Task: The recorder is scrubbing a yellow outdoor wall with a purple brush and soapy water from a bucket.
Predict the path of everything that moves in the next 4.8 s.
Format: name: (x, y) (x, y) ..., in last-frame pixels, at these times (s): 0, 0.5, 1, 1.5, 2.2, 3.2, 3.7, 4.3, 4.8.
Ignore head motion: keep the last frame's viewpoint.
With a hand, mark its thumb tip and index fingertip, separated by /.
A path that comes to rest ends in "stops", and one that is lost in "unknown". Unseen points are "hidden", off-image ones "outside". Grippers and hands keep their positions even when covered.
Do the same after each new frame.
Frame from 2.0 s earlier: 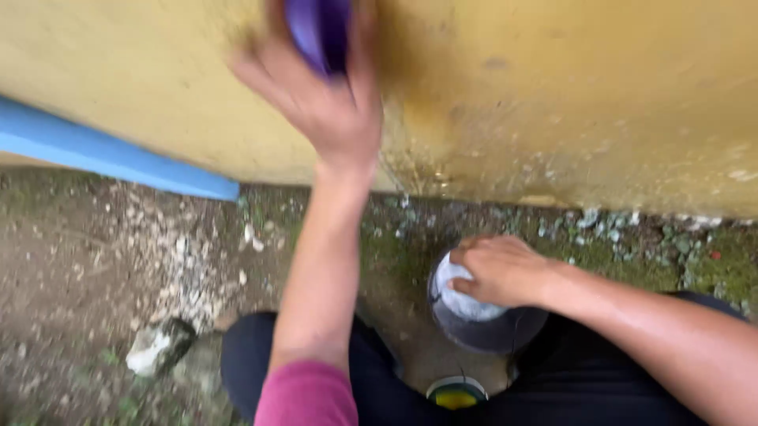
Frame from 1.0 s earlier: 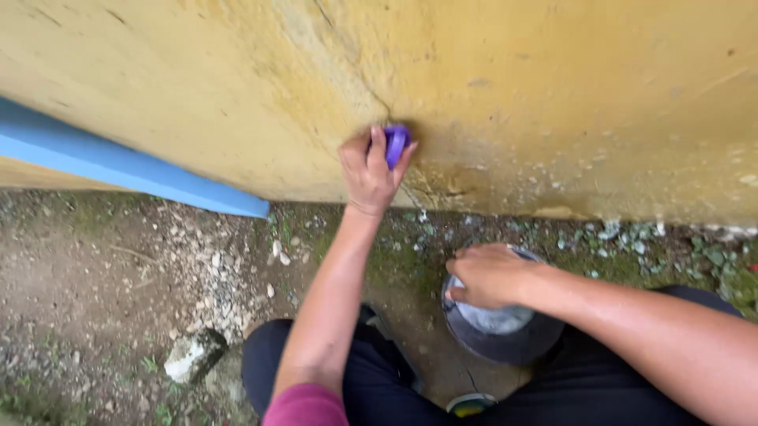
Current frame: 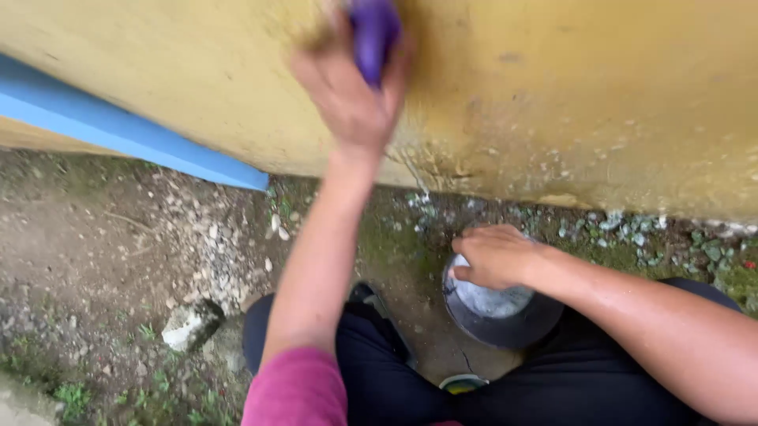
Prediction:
purple scrub brush: (373, 35) (392, 82) (354, 35) (425, 100) (359, 67) (376, 145) (361, 166) (356, 167) (380, 183)
dark bucket with wire handle: (502, 296) (502, 296) (502, 296) (505, 309) (476, 293) (472, 291) (472, 286) (472, 292) (473, 296)
left hand: (405, 51)/(341, 20) (416, 85)/(368, 58) (390, 39)/outside (435, 105)/(402, 79) (398, 74)/(326, 50) (402, 144)/(350, 144) (360, 161)/(343, 169) (352, 159)/(336, 168) (356, 179)/(355, 185)
right hand: (453, 276)/(465, 258) (455, 277)/(469, 258) (461, 200)/(474, 185) (482, 278)/(483, 251) (474, 248)/(502, 248) (469, 242)/(503, 254) (471, 244)/(504, 247) (469, 240)/(503, 249) (467, 239)/(501, 250)

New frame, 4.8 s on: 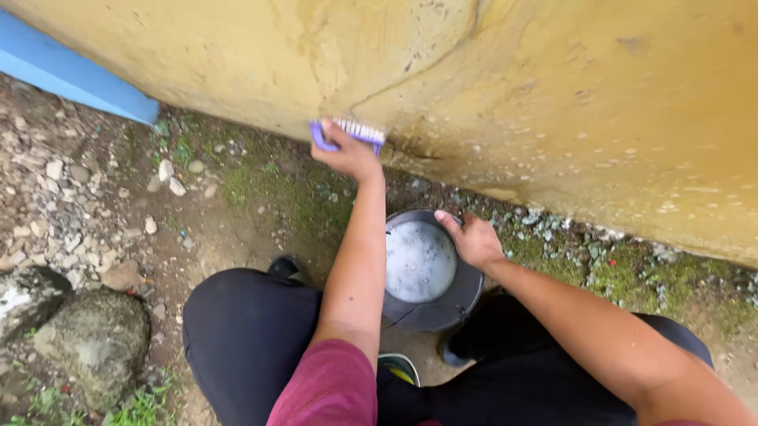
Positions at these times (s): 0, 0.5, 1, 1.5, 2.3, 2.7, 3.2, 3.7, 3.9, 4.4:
purple scrub brush: (349, 134) (426, 165) (429, 257) (433, 279) (412, 139) (388, 153) (410, 149) (446, 151) (435, 156) (430, 161)
dark bucket with wire handle: (426, 271) (441, 266) (435, 270) (436, 271) (444, 270) (439, 268) (442, 267) (445, 274) (444, 273) (439, 275)
left hand: (324, 122)/(316, 130) (438, 159)/(401, 151) (432, 269)/(422, 248) (414, 281)/(426, 274) (430, 156)/(464, 147) (408, 179)/(435, 168) (429, 184)/(457, 172) (466, 184)/(489, 165) (449, 190)/(459, 177) (444, 195)/(451, 183)
right hand: (439, 211)/(464, 227) (445, 202)/(467, 216) (448, 206)/(467, 217) (453, 211)/(473, 221) (464, 211)/(482, 221) (467, 206)/(482, 218) (467, 212)/(485, 220) (474, 215)/(488, 226) stops

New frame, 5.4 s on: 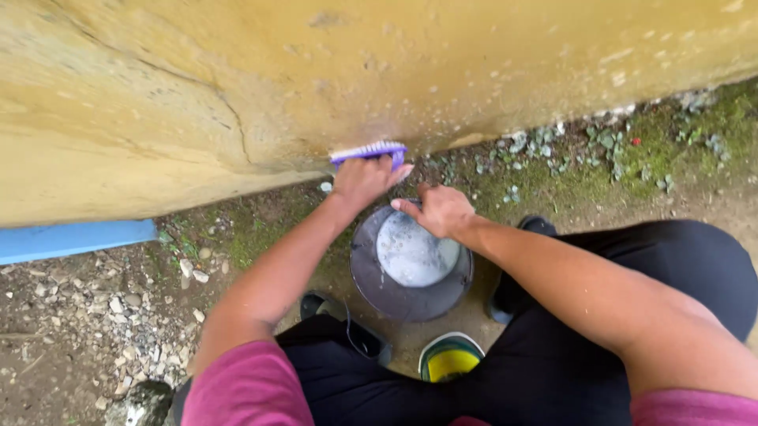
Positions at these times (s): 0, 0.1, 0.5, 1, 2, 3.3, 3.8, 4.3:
purple scrub brush: (370, 154) (363, 161) (379, 146) (387, 143) (409, 248) (528, 136) (447, 148) (312, 173)
dark bucket with wire handle: (412, 260) (410, 259) (410, 261) (409, 263) (444, 271) stops
left hand: (406, 170)/(378, 171) (398, 176)/(375, 173) (419, 158)/(393, 162) (419, 160)/(395, 159) (438, 263)/(424, 253) (544, 150)/(534, 147) (453, 165)/(442, 161) (341, 187)/(327, 171)
right hand: (392, 202)/(426, 203) (393, 204)/(426, 204) (392, 205)/(424, 200) (395, 206)/(426, 201) (434, 213)/(448, 189) (590, 161)/(593, 150) (607, 163)/(610, 152) (593, 148)/(602, 146)

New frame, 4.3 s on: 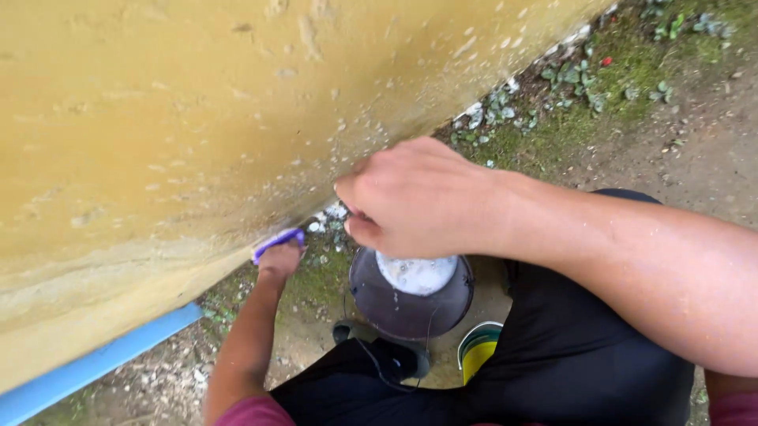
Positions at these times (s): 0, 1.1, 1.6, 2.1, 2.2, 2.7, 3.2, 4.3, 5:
purple scrub brush: (278, 243) (460, 128) (374, 187) (298, 239) (306, 226) (467, 108) (424, 151) (464, 81) (340, 181)
left hand: (308, 245)/(294, 234) (488, 138)/(472, 130) (415, 182)/(398, 163) (324, 239)/(311, 218) (342, 231)/(329, 210) (491, 116)/(481, 110) (452, 155)/(442, 146) (492, 107)/(475, 107) (404, 181)/(405, 165)
right hand: (355, 229)/(377, 213) (382, 225)/(409, 213) (382, 234)/(403, 221) (375, 220)/(391, 205) (371, 218)/(388, 205) (362, 218)/(385, 206) (367, 214)/(394, 200) (322, 221)/(349, 203) (319, 221)/(347, 206)

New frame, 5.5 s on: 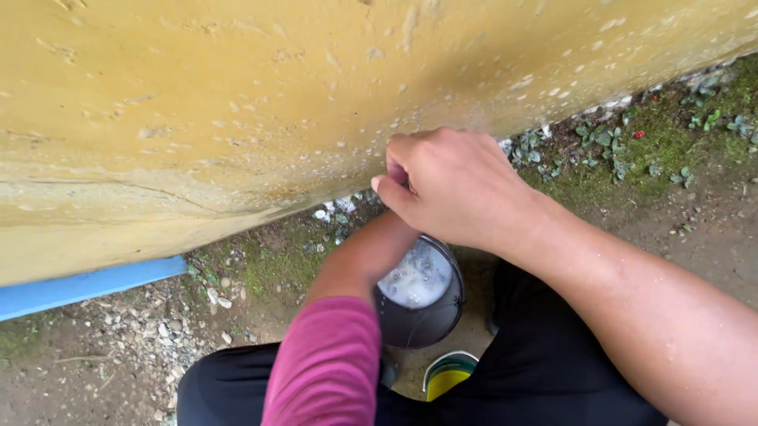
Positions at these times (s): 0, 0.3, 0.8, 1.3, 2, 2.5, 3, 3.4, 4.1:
purple scrub brush: (363, 187) (355, 194) (349, 240) (406, 264) (397, 277) (232, 225) (310, 229) (313, 222) (250, 223)
dark bucket with wire handle: (412, 291) (412, 291) (412, 291) (412, 291) (412, 291) (412, 291) (412, 291) (429, 301) (429, 302)
left hand: (480, 178)/(471, 164) (386, 203)/(376, 195) (381, 255)/(374, 240) (428, 280)/(430, 267) (404, 303)/(405, 285) (269, 237)/(256, 233) (332, 232)/(328, 226) (337, 228)/(334, 225) (282, 231)/(273, 235)
right hand: (380, 185)/(407, 182) (379, 184)/(402, 177) (376, 205)/(399, 195) (377, 216)/(401, 197) (393, 216)/(416, 191) (367, 233)/(392, 209) (378, 281)/(385, 243) (379, 266)/(403, 245) (396, 259)/(399, 245)

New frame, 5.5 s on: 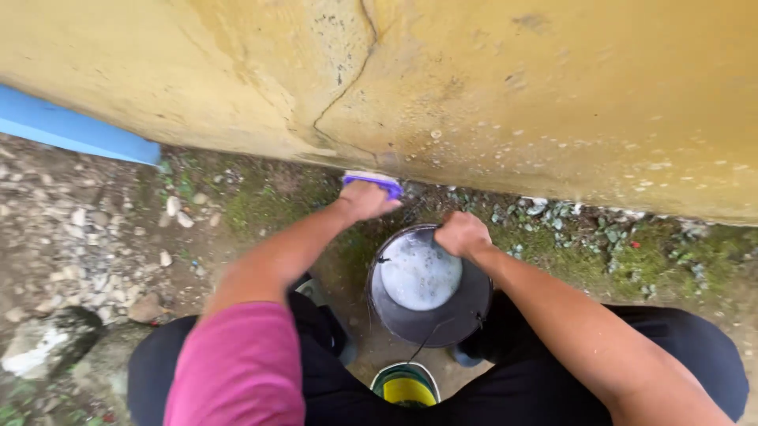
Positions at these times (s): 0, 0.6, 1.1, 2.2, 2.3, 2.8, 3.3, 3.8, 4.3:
purple scrub brush: (373, 182) (266, 34) (327, 139) (324, 161) (314, 166) (433, 280) (428, 259) (430, 276) (444, 306)
left hand: (396, 199)/(372, 199) (313, 73)/(281, 96) (366, 162)/(341, 161) (352, 180)/(333, 181) (350, 185)/(330, 184) (439, 318)/(440, 308) (441, 276)/(437, 280) (441, 293)/(439, 287) (430, 285)/(427, 279)

